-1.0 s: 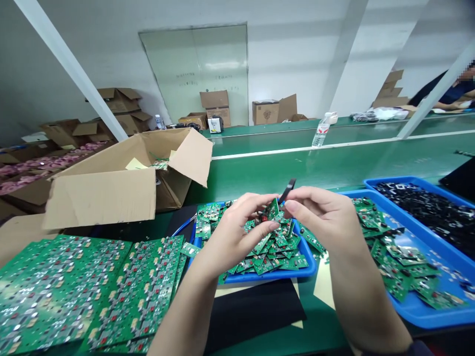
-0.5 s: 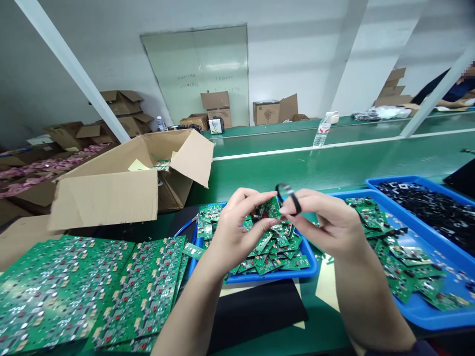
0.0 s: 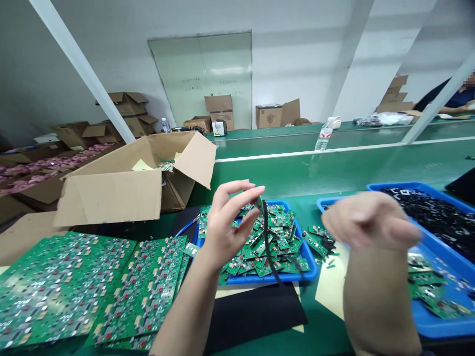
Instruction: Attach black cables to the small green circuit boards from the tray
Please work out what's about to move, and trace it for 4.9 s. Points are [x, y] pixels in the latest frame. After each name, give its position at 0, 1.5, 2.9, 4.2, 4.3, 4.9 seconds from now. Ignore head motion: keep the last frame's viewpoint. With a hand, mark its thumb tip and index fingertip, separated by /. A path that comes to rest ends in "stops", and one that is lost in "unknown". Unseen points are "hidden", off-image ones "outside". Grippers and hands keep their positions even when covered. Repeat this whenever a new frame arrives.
small green circuit board: [258, 205] [277, 211] [249, 192] [242, 187] [246, 191] [279, 208]
flexible black strip: [267, 245] [302, 264] [244, 172] [253, 230] [260, 243] [317, 264]
left hand: [256, 207]/[264, 191] [281, 230]/[282, 212] [254, 203]/[251, 183] [245, 196]/[244, 177] [249, 199]/[249, 180] [267, 212]/[279, 203]

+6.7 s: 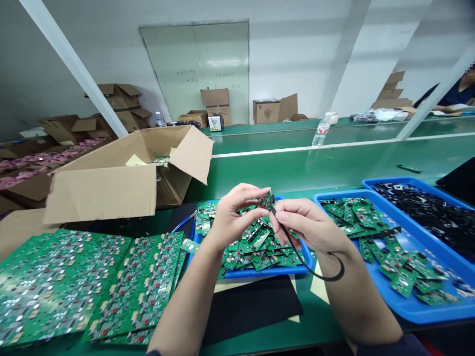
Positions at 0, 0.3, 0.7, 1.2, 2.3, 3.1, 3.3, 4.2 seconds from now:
flexible black strip: [310, 270] [309, 270] [306, 265] [272, 229] [315, 250] [316, 267] [330, 261] [326, 248]
left hand: [270, 213]/[274, 192] [272, 214]/[274, 193] [269, 216]/[267, 193] [270, 211]/[267, 188] [263, 206]/[266, 209] [259, 205]/[264, 208] [260, 209]/[265, 214] [273, 217]/[278, 196]
right hand: [272, 216]/[275, 233] [278, 214]/[281, 234] [274, 206]/[274, 223] [281, 203]/[274, 188] [284, 211]/[289, 221] [281, 213]/[286, 224] [283, 213]/[289, 223] [273, 216]/[283, 221]

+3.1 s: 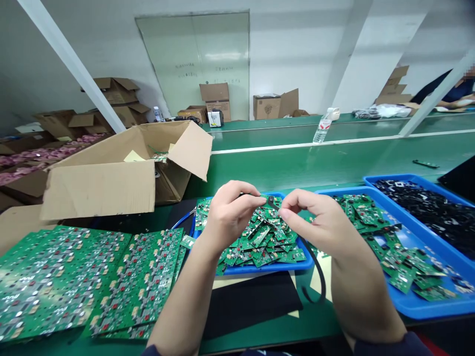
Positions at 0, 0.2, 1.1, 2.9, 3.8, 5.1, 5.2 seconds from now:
small green circuit board: [269, 204] [268, 205] [270, 204] [283, 206] hidden hidden hidden
flexible black strip: [318, 265] [332, 259] [329, 246] [281, 136] [371, 182] [257, 164] [257, 161]
left hand: [259, 201]/[265, 205] [261, 206]/[266, 211] [274, 214]/[279, 193] [281, 193]/[278, 188] [234, 208]/[231, 193] [233, 176]/[232, 179] [235, 177]/[232, 179]
right hand: [282, 210]/[287, 221] [284, 210]/[290, 220] [274, 213]/[284, 219] [290, 181]/[281, 180] [349, 204]/[358, 180] [264, 193]/[266, 161] [266, 191]/[268, 157]

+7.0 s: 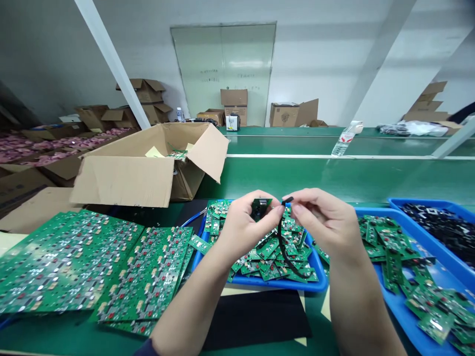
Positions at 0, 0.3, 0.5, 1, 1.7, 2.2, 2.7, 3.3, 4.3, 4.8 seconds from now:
small green circuit board: [261, 208] [271, 218] [271, 216] [274, 212] [274, 220] [274, 221] [274, 220] [271, 216] [275, 200] [279, 205]
flexible black strip: [282, 247] [278, 262] [292, 243] [307, 212] [304, 220] [304, 215] [306, 213] [287, 199] [292, 188] [295, 186]
left hand: [286, 208]/[281, 214] [300, 229]/[288, 235] [296, 220]/[292, 221] [289, 213]/[291, 193] [284, 215]/[294, 196] [283, 212]/[297, 197] [282, 207]/[297, 195] [276, 201]/[289, 204] [278, 208]/[289, 190] [286, 218]/[294, 186]
right hand: [294, 207]/[284, 206] [295, 194]/[294, 170] [302, 189]/[299, 179] [315, 189]/[315, 191] [287, 213]/[287, 224] [287, 211]/[289, 223] [290, 206]/[290, 214] [295, 202]/[288, 201] [343, 187]/[336, 184] [291, 205]/[287, 210]

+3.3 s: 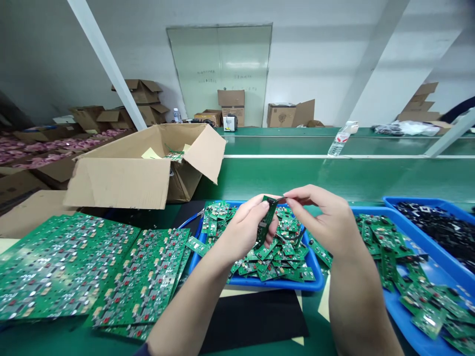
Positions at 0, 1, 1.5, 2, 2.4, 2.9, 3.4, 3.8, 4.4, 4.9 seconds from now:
small green circuit board: [266, 218] [271, 201] [275, 206] [254, 193] [266, 200] [270, 201] [270, 201] [271, 200] [271, 208] [248, 201]
flexible black strip: [282, 200] [287, 189] [290, 187] [266, 233] [290, 251] [321, 251] [315, 239] [307, 233] [305, 253] [275, 213]
left hand: [272, 202]/[285, 205] [273, 209]/[284, 191] [282, 219]/[289, 187] [260, 202]/[266, 176] [265, 203]/[279, 182] [278, 214]/[276, 184] [279, 214]/[277, 190] [279, 212]/[276, 191] [282, 225]/[272, 201] [250, 200]/[254, 177]
right hand: [290, 203]/[283, 202] [336, 187]/[329, 184] [286, 206]/[282, 211] [423, 268]/[341, 254] [277, 212]/[274, 204] [286, 213]/[278, 197] [283, 210]/[275, 197] [282, 207]/[275, 196] [277, 213]/[269, 196] [286, 203]/[284, 187]

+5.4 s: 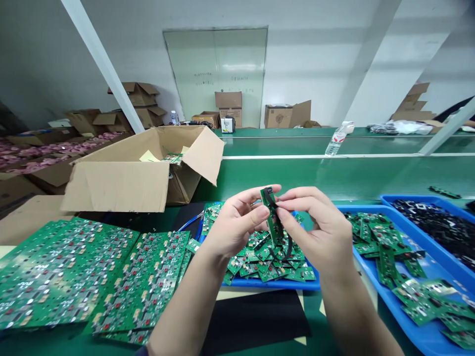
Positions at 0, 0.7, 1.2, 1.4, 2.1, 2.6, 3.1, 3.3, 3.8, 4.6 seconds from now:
small green circuit board: [272, 215] [273, 212] [276, 209] [267, 201] [285, 216] [283, 211] [258, 199] [273, 207] [270, 202] [252, 188]
flexible black strip: [289, 242] [282, 205] [294, 194] [281, 193] [284, 184] [293, 190] [272, 230] [284, 235] [307, 239] [286, 160]
left hand: [276, 210]/[278, 189] [280, 222]/[279, 190] [282, 227]/[287, 197] [275, 217]/[279, 188] [280, 230]/[295, 210] [279, 225]/[293, 207] [260, 204]/[269, 192] [265, 208]/[276, 199] [266, 207]/[275, 194] [257, 203]/[256, 182]
right hand: [282, 211]/[279, 213] [287, 206]/[288, 214] [301, 194]/[312, 171] [303, 199]/[297, 202] [290, 208]/[293, 214] [291, 208]/[292, 215] [357, 253]/[335, 260] [301, 209]/[287, 215] [279, 208]/[285, 226] [286, 204]/[291, 176]

